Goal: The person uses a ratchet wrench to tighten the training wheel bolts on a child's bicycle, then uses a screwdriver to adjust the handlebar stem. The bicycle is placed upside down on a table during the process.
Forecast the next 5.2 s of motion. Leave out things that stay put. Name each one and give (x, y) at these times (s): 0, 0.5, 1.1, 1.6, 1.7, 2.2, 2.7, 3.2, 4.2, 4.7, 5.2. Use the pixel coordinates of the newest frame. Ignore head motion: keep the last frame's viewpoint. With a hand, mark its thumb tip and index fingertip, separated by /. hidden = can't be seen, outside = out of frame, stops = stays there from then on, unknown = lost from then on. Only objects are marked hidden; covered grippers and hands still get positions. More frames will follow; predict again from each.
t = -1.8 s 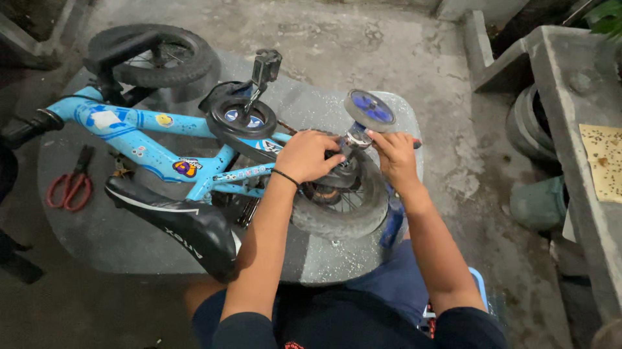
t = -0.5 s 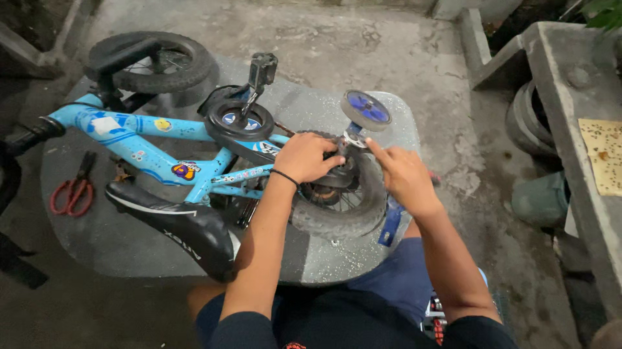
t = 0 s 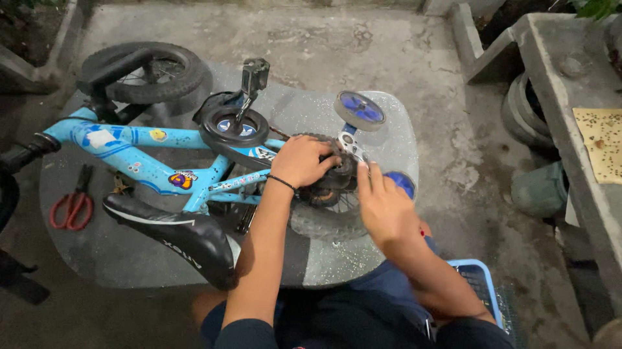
ratchet wrench with red and black handle: (362, 161) (381, 152) (385, 164) (347, 188) (356, 185) (383, 149) (385, 158) (355, 184) (381, 147) (449, 149) (403, 158)
left hand: (338, 162)/(331, 157) (340, 163)/(332, 155) (340, 163)/(329, 156) (339, 163)/(335, 155) (339, 164)/(334, 155) (341, 164)/(331, 158) (330, 163)/(333, 155) (325, 165)/(333, 157) (329, 165)/(331, 155) (334, 163)/(336, 154) (336, 163)/(338, 157)
right hand: (365, 193)/(363, 160) (396, 155)/(408, 154) (405, 186)/(414, 164) (338, 236)/(340, 215) (360, 232)/(358, 212) (408, 160)/(405, 146) (404, 178)/(406, 158) (354, 235)/(356, 199) (402, 158)/(399, 144) (440, 178)/(446, 165) (417, 182)/(416, 169)

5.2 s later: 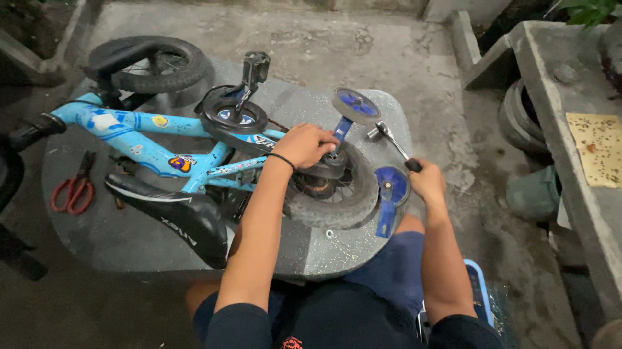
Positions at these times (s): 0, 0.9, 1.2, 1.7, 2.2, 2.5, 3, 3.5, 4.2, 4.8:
ratchet wrench with red and black handle: (399, 149) (388, 145) (389, 145) (386, 143) (385, 143) (385, 143) (388, 145) (388, 145) (388, 144) (385, 174)
small metal axle nut: (333, 149) hidden hidden hidden hidden hidden hidden hidden hidden (307, 238)
left hand: (334, 148)/(336, 143) (339, 149)/(336, 140) (343, 147)/(340, 141) (351, 145)/(332, 137) (351, 147)/(334, 141) (356, 143)/(332, 133) (352, 146)/(330, 138) (343, 148)/(342, 143) (344, 138)/(333, 135) (310, 244)/(304, 235)
right hand: (413, 173)/(413, 161) (393, 159)/(395, 148) (395, 158)/(396, 148) (395, 157)/(397, 148) (395, 155)/(398, 146) (395, 155)/(398, 146) (394, 156)/(397, 146) (395, 156)/(396, 147) (394, 155)/(398, 145) (340, 151)/(337, 140)

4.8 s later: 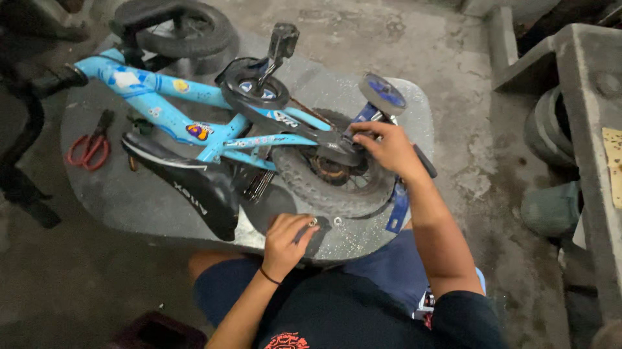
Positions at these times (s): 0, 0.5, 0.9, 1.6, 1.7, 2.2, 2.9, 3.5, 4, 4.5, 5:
blue training wheel with bracket: (381, 96) (381, 96) (381, 96) (381, 96) (381, 96) (381, 96) (432, 52) (415, 94) (403, 91) (401, 102) (403, 103)
thin metal washer: hidden (345, 138) (348, 133) (314, 228) (316, 224) hidden hidden hidden hidden hidden hidden
left hand: (315, 228)/(310, 218) (310, 229)/(312, 221) (311, 230)/(308, 214) (309, 228)/(306, 214) (308, 229)/(308, 218) (322, 183)/(324, 172) (296, 199)/(298, 191) (303, 206)/(305, 197) (366, 144)/(356, 130) (361, 142)/(347, 134) (355, 128)/(350, 119)
right hand: (356, 139)/(354, 127) (351, 137)/(353, 130) (352, 130)/(355, 124) (320, 235)/(321, 230) (320, 237)/(319, 232) (376, 127)/(380, 125) (410, 78)/(403, 78) (409, 112)/(409, 107) (401, 121)/(405, 108) (411, 127)/(411, 116) (418, 119)/(422, 111)

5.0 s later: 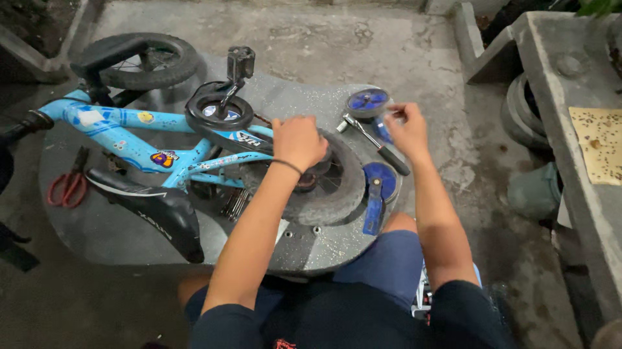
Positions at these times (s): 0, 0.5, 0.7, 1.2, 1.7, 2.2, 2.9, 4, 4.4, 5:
small metal axle bracket: (310, 150) (308, 150) (331, 131) (396, 134) (396, 136) (387, 138) stops
black plastic chain guard: (246, 140) (246, 140) (246, 140) (246, 140) (246, 140) (246, 140) (242, 133) (254, 137) (250, 142) (250, 127)
left hand: (317, 137)/(311, 128) (274, 212)/(275, 200) (275, 224)/(274, 210) (244, 256)/(243, 247) (259, 240)/(260, 229) (260, 231)/(261, 220) (263, 236)/(263, 226) (268, 247)/(267, 235) (271, 241)/(270, 229) (271, 239)/(271, 228)
right hand: (385, 119)/(388, 111) (311, 154)/(315, 145) (333, 135)/(338, 129) (398, 132)/(405, 133) (404, 140)/(398, 130) (324, 182)/(333, 136) (310, 165)/(317, 138) (333, 155)/(334, 138) (318, 179)/(321, 139) (337, 134)/(340, 124)

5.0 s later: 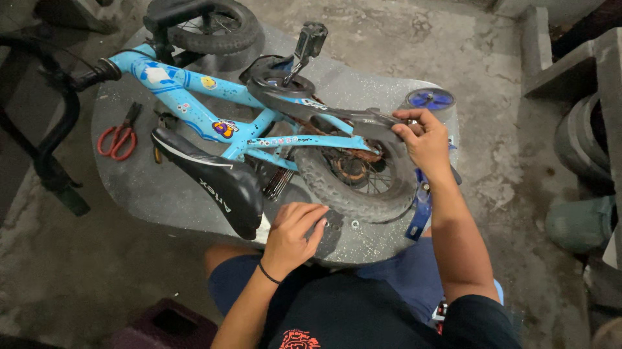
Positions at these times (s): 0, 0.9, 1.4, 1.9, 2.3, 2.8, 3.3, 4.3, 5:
black plastic chain guard: (312, 106) (315, 107) (312, 121) (313, 122) (310, 121) (309, 122) (317, 130) stops
left hand: (323, 221)/(326, 209) (318, 220)/(320, 209) (316, 221)/(318, 210) (315, 222)/(316, 210) (315, 222)/(316, 211) (316, 222)/(316, 211) (314, 221)/(314, 211) (364, 247)/(367, 239) (226, 239)/(222, 232)
right hand: (397, 126)/(401, 117) (396, 132)/(401, 122) (376, 169)/(386, 143) (377, 169)/(393, 140) (369, 164)/(388, 133) (367, 171)/(383, 139) (408, 167)/(417, 144) (520, 278)/(525, 273) (327, 279)/(322, 267)

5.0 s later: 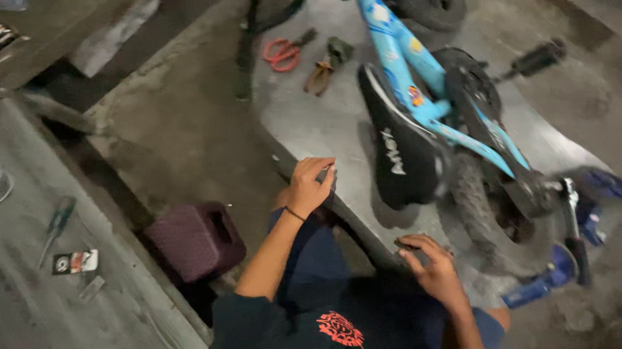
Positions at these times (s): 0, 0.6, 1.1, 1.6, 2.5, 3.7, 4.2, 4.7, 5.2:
green-handled screwdriver: (59, 219) (59, 219) (59, 219) (59, 219) (74, 179) (371, 247) (490, 229) (485, 229) (455, 267)
metal screwdriver shaft: (45, 254) (45, 254) (45, 254) (45, 254) hidden (168, 172) (450, 200) (442, 214) (416, 255)
left hand: (333, 169)/(332, 162) (342, 167)/(335, 146) (354, 171)/(349, 151) (306, 162)/(306, 157) (93, 190)/(81, 183) (314, 192)/(323, 188) (428, 208)/(439, 193) (419, 219)/(431, 205) (412, 260)/(419, 246)
right hand: (402, 253)/(402, 240) (384, 178)/(396, 162) (396, 185)/(411, 172) (391, 196)/(414, 183) (359, 198)/(364, 184) (370, 260)/(366, 236) (477, 243)/(485, 216) (461, 243)/(466, 217) (441, 281)/(438, 256)

